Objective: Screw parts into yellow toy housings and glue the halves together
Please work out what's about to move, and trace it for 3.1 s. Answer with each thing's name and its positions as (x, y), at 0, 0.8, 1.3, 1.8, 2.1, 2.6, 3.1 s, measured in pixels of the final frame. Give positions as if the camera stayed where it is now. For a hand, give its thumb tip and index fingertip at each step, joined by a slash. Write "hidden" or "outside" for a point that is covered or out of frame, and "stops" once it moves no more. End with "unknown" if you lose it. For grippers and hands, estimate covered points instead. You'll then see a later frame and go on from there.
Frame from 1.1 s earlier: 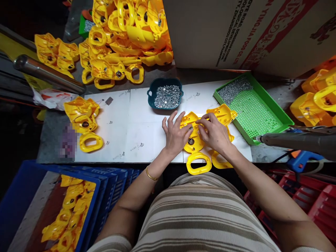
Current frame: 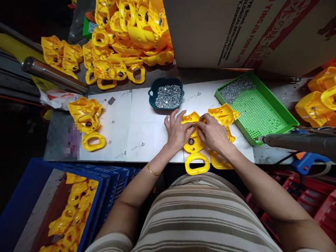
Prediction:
grey electric screwdriver: (303, 142) (303, 142) (303, 142) (303, 142) outside outside outside

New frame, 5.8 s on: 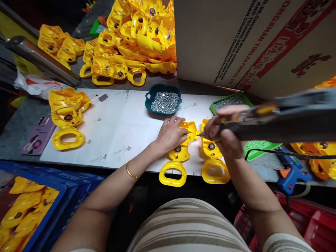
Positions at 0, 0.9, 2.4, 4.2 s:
yellow toy housing half with loop handle: (180, 150) (186, 148) stops
left hand: (185, 136)/(186, 133) (207, 136)/(219, 133) (215, 136)/(217, 134) (217, 135)/(218, 131)

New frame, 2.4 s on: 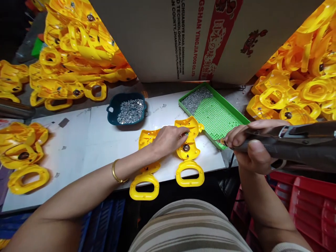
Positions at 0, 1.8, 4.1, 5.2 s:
grey electric screwdriver: (289, 145) (265, 127) (247, 113) (237, 161)
left hand: (186, 135)/(189, 132) (190, 133)/(191, 129) (188, 134)/(187, 133) (134, 117)/(134, 113)
right hand: (250, 142)/(255, 128) (242, 127)/(233, 121) (193, 131)/(192, 115) (225, 163)/(223, 157)

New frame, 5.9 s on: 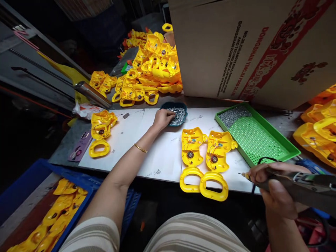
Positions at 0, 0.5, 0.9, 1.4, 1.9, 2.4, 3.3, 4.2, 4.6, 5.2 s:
grey electric screwdriver: (297, 188) (320, 190) (310, 201) (297, 195) (307, 203) (292, 195) (289, 170) hidden hidden (276, 180)
small silver screw: hidden (216, 160) (223, 174) (221, 175) (218, 176) (222, 179) hidden hidden hidden hidden
left hand: (175, 115)/(176, 114) (217, 171)/(215, 158) (222, 178)/(218, 167) (224, 179)/(223, 171) (219, 180)/(221, 179) (220, 181)/(223, 184) (218, 171)/(215, 154) (218, 171)/(215, 154) (220, 171)/(214, 156) (178, 120)/(179, 115)
right hand: (268, 179)/(268, 167) (301, 189)/(302, 169) (331, 216)/(312, 193) (306, 202)/(294, 182) (282, 193)/(265, 173) (269, 189)/(256, 176) (251, 169)/(251, 155) unknown

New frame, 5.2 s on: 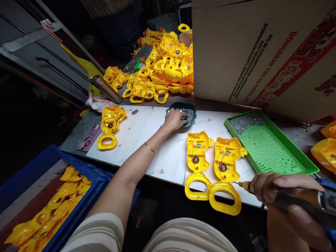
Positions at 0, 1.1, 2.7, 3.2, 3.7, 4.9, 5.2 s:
grey electric screwdriver: (299, 200) (317, 216) (292, 178) (294, 177) (300, 182) (289, 202) (289, 204)
left hand: (187, 121)/(187, 116) (221, 182)/(222, 180) (228, 216)/(231, 191) (223, 204)/(232, 192) (235, 215)/(237, 193) (187, 121)/(188, 121) (185, 116)/(186, 116)
right hand: (298, 209)/(282, 184) (305, 224)/(288, 192) (247, 174)/(245, 163) (235, 175)/(232, 167) (260, 190)/(248, 172) (290, 213)/(274, 186) (285, 210)/(274, 187)

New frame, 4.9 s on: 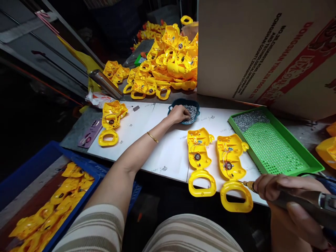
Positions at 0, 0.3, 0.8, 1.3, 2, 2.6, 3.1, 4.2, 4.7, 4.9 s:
grey electric screwdriver: (302, 201) (302, 203) (305, 204) (313, 203) (308, 211) (301, 207) (292, 206) hidden hidden hidden
left hand: (190, 118)/(190, 118) (188, 112)/(188, 113) (185, 111)/(186, 111) (196, 130)/(196, 129) (215, 180)/(214, 177) (217, 182)/(217, 180) (217, 183)/(217, 182) (211, 178)/(197, 151) stops
right hand: (303, 212)/(285, 185) (297, 209)/(286, 186) (301, 215)/(284, 186) (300, 206)/(290, 183) (306, 226)/(290, 192) (293, 218)/(278, 187) (284, 216)/(261, 187) unknown

